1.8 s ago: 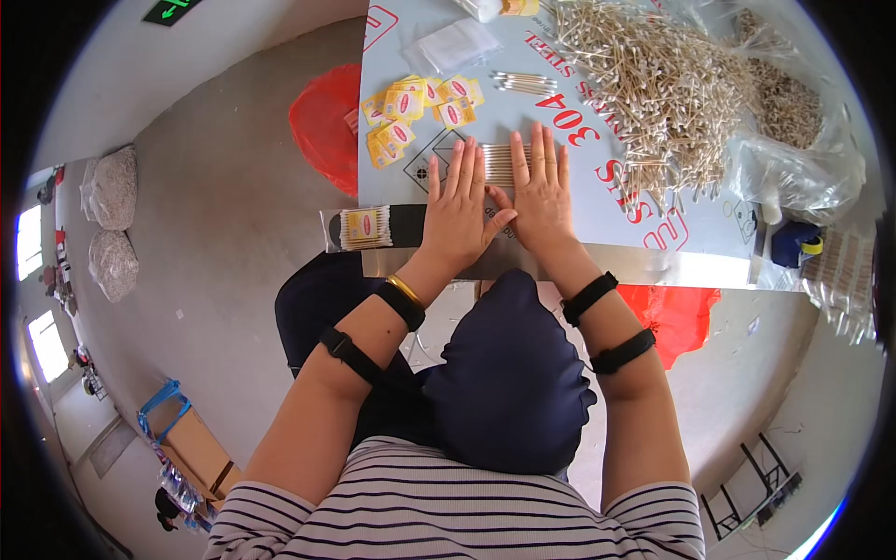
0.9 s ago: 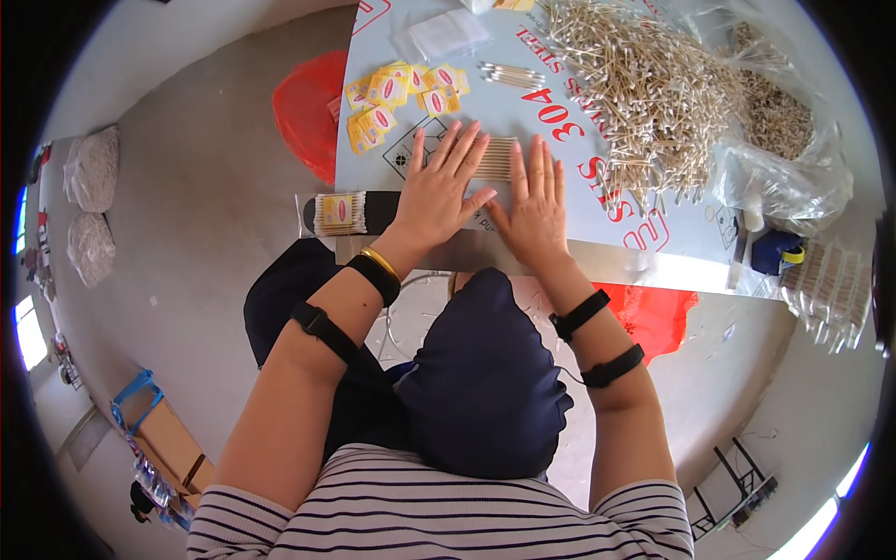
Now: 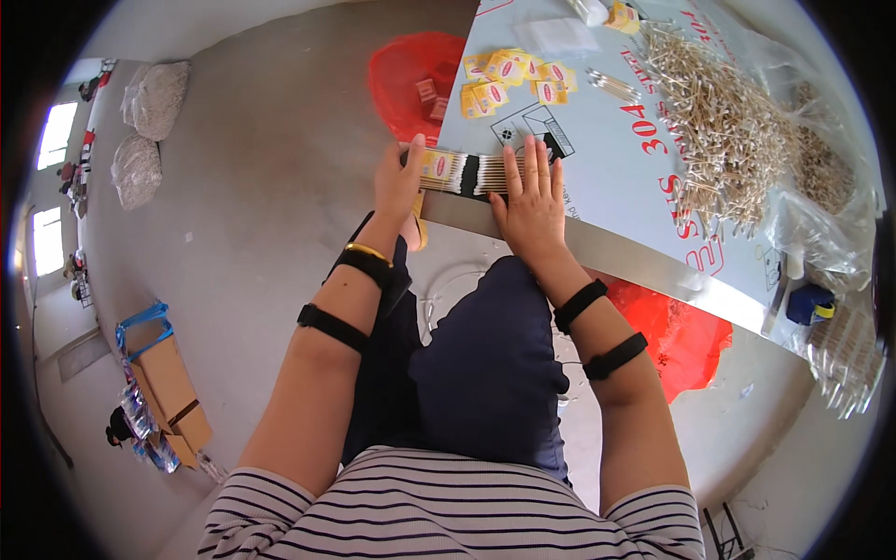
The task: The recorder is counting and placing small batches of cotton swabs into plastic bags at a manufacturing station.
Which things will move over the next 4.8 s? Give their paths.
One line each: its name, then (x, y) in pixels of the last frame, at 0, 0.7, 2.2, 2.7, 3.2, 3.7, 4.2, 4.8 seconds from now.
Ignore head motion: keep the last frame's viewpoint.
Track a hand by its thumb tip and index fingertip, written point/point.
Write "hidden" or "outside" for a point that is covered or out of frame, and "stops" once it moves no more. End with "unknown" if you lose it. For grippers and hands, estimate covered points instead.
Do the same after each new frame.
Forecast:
row of cotton swabs: (505, 174) (476, 169) (442, 172) hidden hidden hidden hidden hidden
small bunch of cotton swabs: (615, 87) (615, 87) (615, 87) (611, 89) (610, 97) (609, 123) (607, 153) (597, 165)
left hand: (420, 138)/(410, 147) (418, 133)/(430, 150) (404, 143)/(418, 158) (550, 188)/(554, 162) (590, 151)/(593, 122) (600, 159)/(596, 111) (590, 197)/(592, 142) (589, 213)/(588, 159)
right hand: (489, 194)/(509, 144) (462, 188)/(474, 143) (458, 199)/(468, 147) (593, 107)/(618, 75) (591, 119)/(618, 90) (584, 155)/(609, 118) (599, 202)/(621, 166) (578, 193)/(619, 160)

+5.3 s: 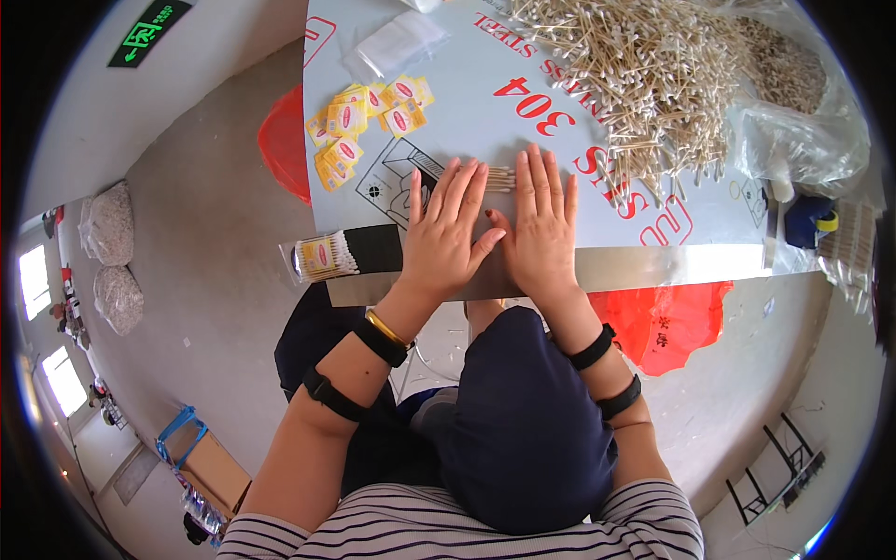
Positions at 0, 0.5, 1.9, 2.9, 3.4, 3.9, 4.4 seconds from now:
left hand: (504, 230)/(482, 166) (500, 231)/(484, 169) (501, 224)/(487, 169) (481, 212)/(461, 151) (469, 218)/(440, 163) (486, 225)/(475, 172) (492, 219)/(477, 166)
right hand: (492, 211)/(523, 155) (613, 203)/(625, 188) (568, 165)/(576, 163) (522, 161)/(523, 153) (513, 171)/(513, 165) (513, 173)/(516, 169) (505, 163)/(509, 158)

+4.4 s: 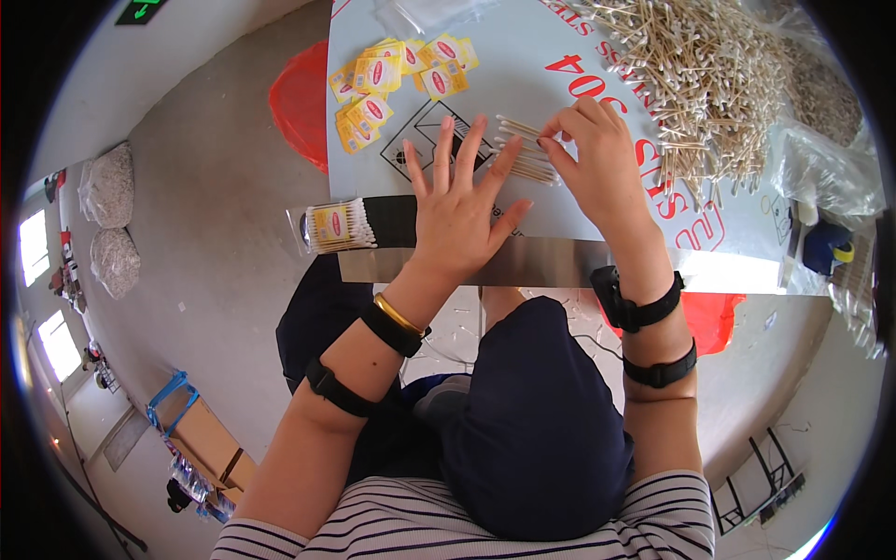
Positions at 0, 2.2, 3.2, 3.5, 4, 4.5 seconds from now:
single cotton swab: (529, 136) (570, 202) hidden hidden hidden hidden
single cotton swab: hidden (528, 139) (526, 141) (534, 135) (551, 162) hidden
left hand: (528, 201)/(518, 141) (483, 148)/(490, 115) (490, 135)/(489, 126) (502, 133)/(500, 122) (513, 167)/(510, 152) (506, 99)/(538, 92)
right hand: (549, 142)/(554, 138) (570, 210)/(574, 200) (577, 166)/(577, 160) (541, 142)/(545, 138) (553, 174)/(553, 167) (724, 332)/(730, 321)

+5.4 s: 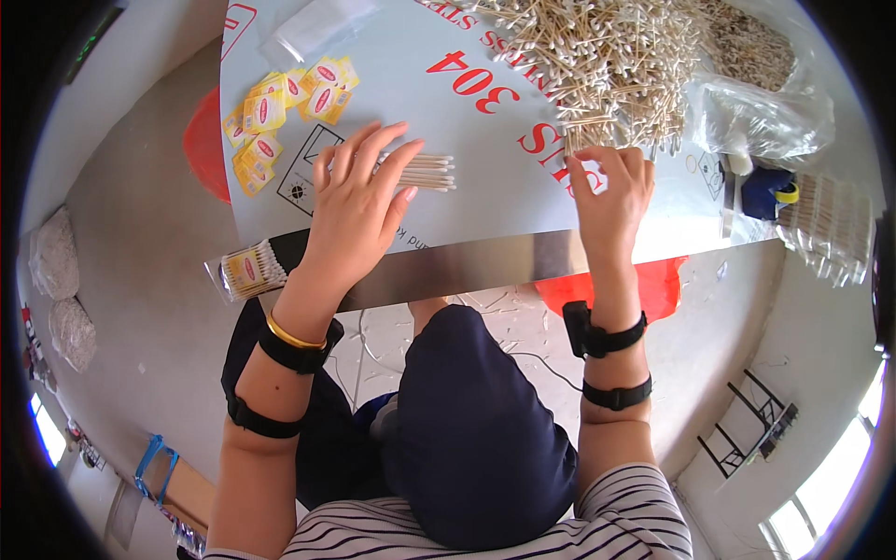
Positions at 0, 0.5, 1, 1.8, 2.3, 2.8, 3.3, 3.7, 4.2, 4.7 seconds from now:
few cotton swabs: hidden (535, 159) (421, 130) (405, 140) (409, 131) (409, 131) (409, 131) (409, 131) hidden hidden
left hand: (408, 186)/(417, 145) (438, 223)/(430, 149) (438, 219)/(418, 151) (403, 198)/(382, 156) (403, 197)/(381, 161) (404, 197)/(399, 191) (403, 209)/(399, 197) (390, 161)/(392, 129) (424, 198)/(429, 154) (401, 194)/(398, 157)
right hand: (570, 163)/(580, 158) (556, 181)/(561, 176) (460, 131)/(463, 124) (443, 148)/(441, 143) (442, 150)/(443, 148) (437, 193)/(436, 185) (446, 205)/(446, 197) (670, 289)/(672, 283) (598, 164)/(591, 146) (495, 126)/(491, 120)

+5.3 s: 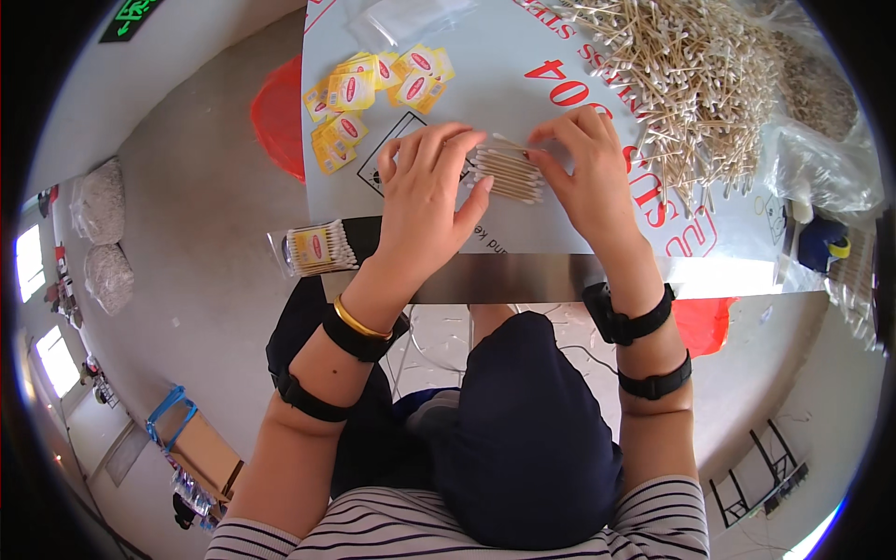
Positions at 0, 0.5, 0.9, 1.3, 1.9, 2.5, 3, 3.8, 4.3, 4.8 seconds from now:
single cotton swab: hidden (523, 147) (517, 164) (534, 211) (561, 172) hidden hidden hidden hidden hidden
few cotton swabs: hidden hidden hidden hidden hidden hidden (671, 190) (605, 145) (525, 128) (539, 136)
left hand: (484, 179)/(481, 136) (473, 177)/(468, 137) (490, 172)/(477, 150) (502, 211)/(492, 204) (480, 188)/(477, 172) (510, 185)/(514, 142) (520, 217)/(520, 144) (533, 225)/(515, 150) (495, 204)/(468, 135) (516, 196)/(495, 133)
right hand: (538, 153)/(541, 140) (539, 153)/(543, 141) (532, 177)/(537, 169) (537, 217)/(533, 204) (566, 176)/(566, 165) (665, 197)/(669, 188) (661, 194)/(670, 197) (631, 136)/(639, 136) (548, 132)/(553, 129) (556, 141)/(561, 135)

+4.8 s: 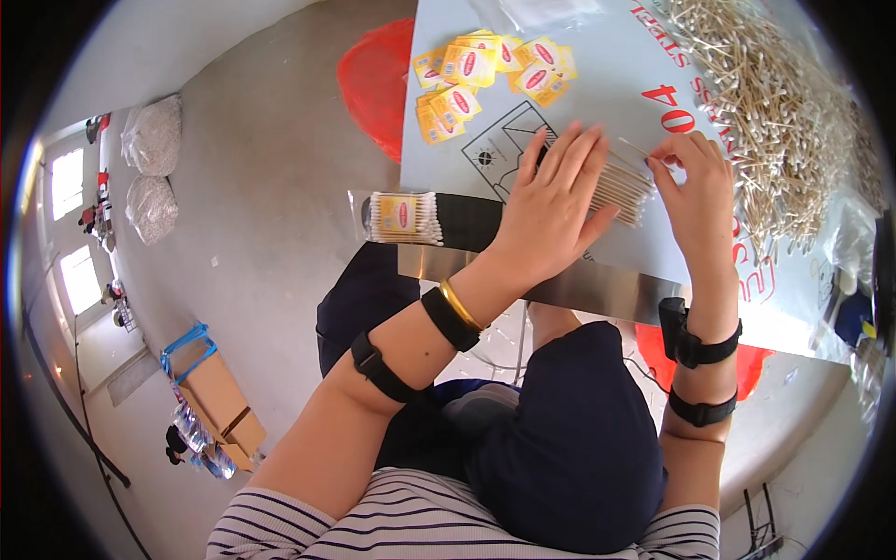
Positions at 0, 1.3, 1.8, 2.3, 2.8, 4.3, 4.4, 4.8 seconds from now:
single cotton swab: hidden hidden hidden (619, 173) (636, 193) (630, 198) (630, 198) (643, 254)
left hand: (613, 207)/(605, 142) (603, 205)/(598, 145) (595, 197)/(585, 141) (603, 175)/(592, 158) (606, 192)/(604, 176) (605, 195)/(600, 181) (606, 195)/(600, 182) (591, 213)/(597, 189)
right hand: (656, 162)/(662, 158) (650, 186)/(638, 166) (641, 158)/(639, 155) (632, 180)/(638, 177) (642, 200)/(646, 190) (631, 204)/(638, 198) (632, 204)/(638, 198) (647, 266)/(654, 259)

